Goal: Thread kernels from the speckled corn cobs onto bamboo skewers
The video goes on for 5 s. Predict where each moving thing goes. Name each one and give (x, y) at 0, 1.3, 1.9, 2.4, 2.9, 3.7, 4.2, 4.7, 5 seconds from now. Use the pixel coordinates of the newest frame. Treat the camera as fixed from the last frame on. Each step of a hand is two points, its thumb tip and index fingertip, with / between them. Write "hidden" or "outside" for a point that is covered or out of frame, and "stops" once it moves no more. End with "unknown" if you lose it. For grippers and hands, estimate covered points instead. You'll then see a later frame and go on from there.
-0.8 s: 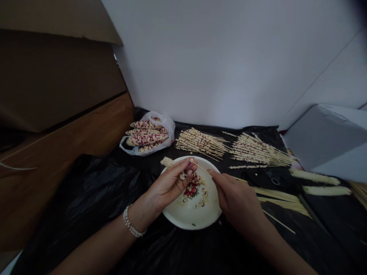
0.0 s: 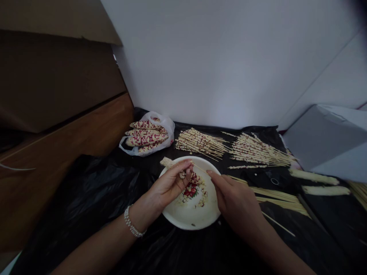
bamboo skewer: (205, 170) (205, 170) (205, 172) (208, 171) (201, 184) (207, 180) (207, 180) (213, 180) (215, 181)
handful of corn kernels: (183, 175) (185, 175) (188, 178) (192, 178) (200, 191) (196, 185) (199, 188) (195, 192) (194, 192)
left hand: (190, 164)/(189, 160) (190, 165)/(189, 160) (194, 167)/(195, 164) (181, 156)/(201, 161) (189, 163)/(211, 169) (187, 162)/(206, 167) (186, 161)/(211, 165) (203, 178)/(206, 177) (205, 183)/(207, 179)
right hand: (219, 185)/(207, 172) (219, 185)/(208, 172) (218, 187)/(206, 174) (219, 182)/(209, 172) (206, 189)/(199, 187) (210, 184)/(201, 178) (207, 185)/(203, 186) (211, 183)/(208, 179) (211, 182)/(208, 175)

